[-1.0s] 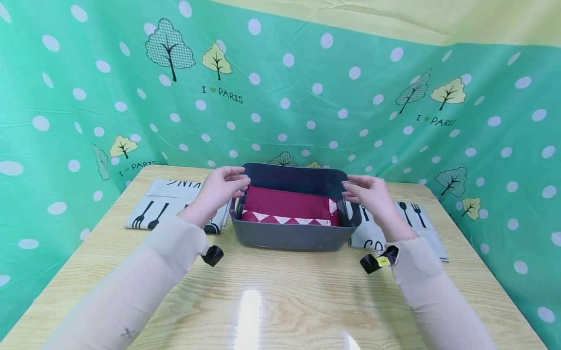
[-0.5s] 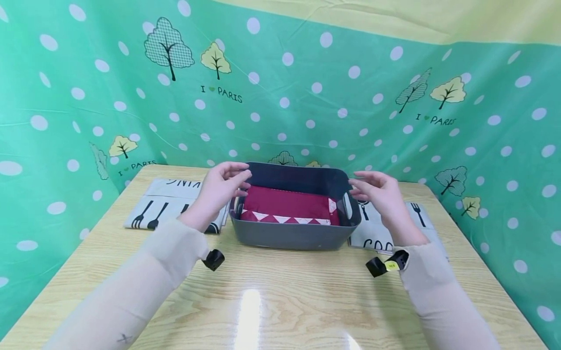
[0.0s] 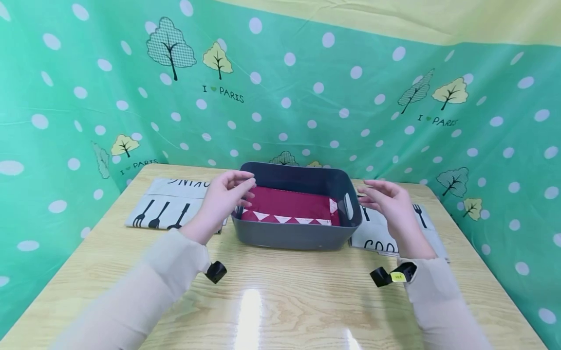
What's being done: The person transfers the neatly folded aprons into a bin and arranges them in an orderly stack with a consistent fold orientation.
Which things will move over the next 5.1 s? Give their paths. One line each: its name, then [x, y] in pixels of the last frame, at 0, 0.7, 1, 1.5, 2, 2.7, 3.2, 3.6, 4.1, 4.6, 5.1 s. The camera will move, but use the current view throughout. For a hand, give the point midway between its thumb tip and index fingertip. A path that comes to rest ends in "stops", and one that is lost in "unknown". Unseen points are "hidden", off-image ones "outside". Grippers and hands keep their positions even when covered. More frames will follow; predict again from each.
left hand: [249, 178] [256, 192] [260, 199] [270, 208] [281, 221] [299, 238] [309, 245] [316, 253] [317, 257] [319, 258] [324, 261]
right hand: [363, 184] [368, 197] [367, 202] [372, 209] [379, 209] [379, 206] [376, 208] [374, 214] [373, 219] unknown

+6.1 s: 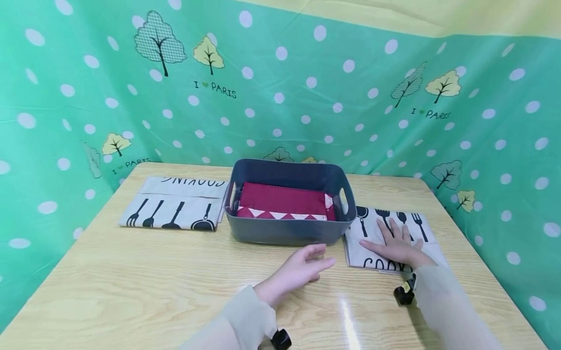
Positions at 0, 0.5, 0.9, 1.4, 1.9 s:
folded white apron with black utensil print: [394, 238] [396, 245] [398, 249] stops
left hand: [328, 255] [337, 254] [337, 254] [339, 256] [347, 250]
right hand: [371, 232] [371, 238] [371, 243] [371, 244] [389, 236]

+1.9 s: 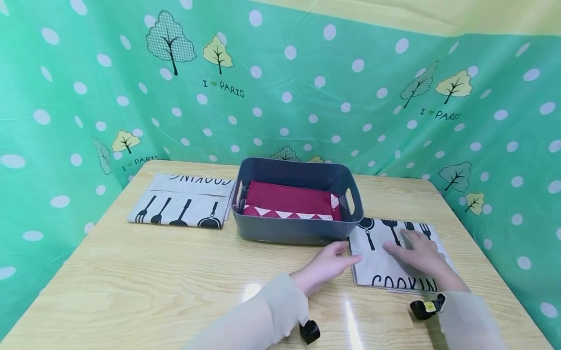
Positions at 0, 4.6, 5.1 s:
folded white apron with black utensil print: [403, 254] [432, 262] [434, 257]
left hand: [354, 251] [386, 253] [390, 249]

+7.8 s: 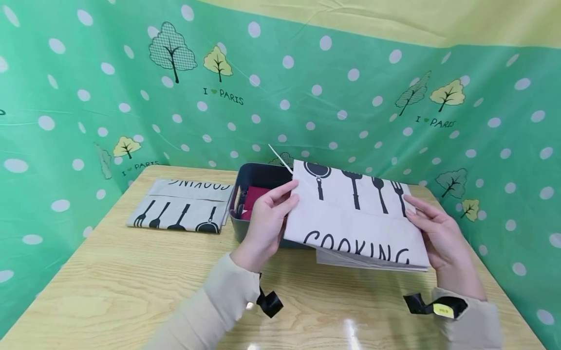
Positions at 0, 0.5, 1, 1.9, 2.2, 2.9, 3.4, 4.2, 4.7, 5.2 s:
folded white apron with black utensil print: [353, 212] [337, 207] [324, 200] [312, 189] [310, 184] [302, 179] [300, 181] [294, 200] stops
left hand: [295, 188] [280, 185] [268, 178] [257, 170] [256, 164] [250, 158] [248, 161] [240, 168] [230, 168] [228, 167]
right hand: [405, 202] [388, 194] [376, 185] [359, 171] [356, 166] [345, 163] [343, 166] [346, 172] [339, 172] [331, 173]

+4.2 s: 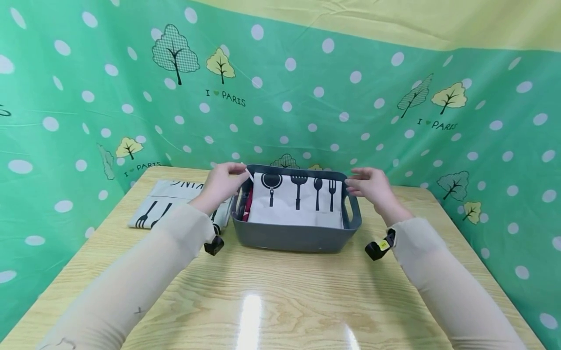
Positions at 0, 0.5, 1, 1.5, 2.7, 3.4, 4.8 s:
left hand: [242, 169] [232, 169] [231, 169] [232, 176] [228, 202] [220, 216] [185, 218]
right hand: [348, 174] [341, 174] [333, 175] [319, 183] [295, 215] [285, 228] [249, 243]

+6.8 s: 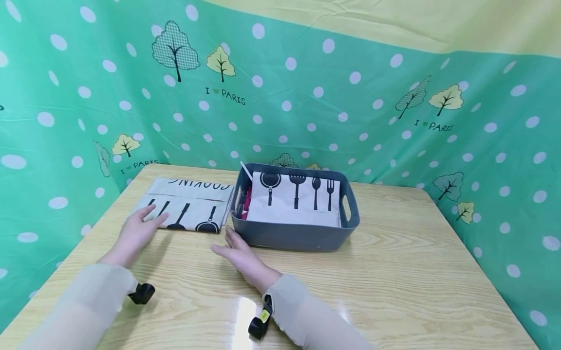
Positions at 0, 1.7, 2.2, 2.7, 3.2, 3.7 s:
folded white apron with black utensil print: [181, 204] [182, 204] [179, 206] [178, 210] [176, 215] [173, 222]

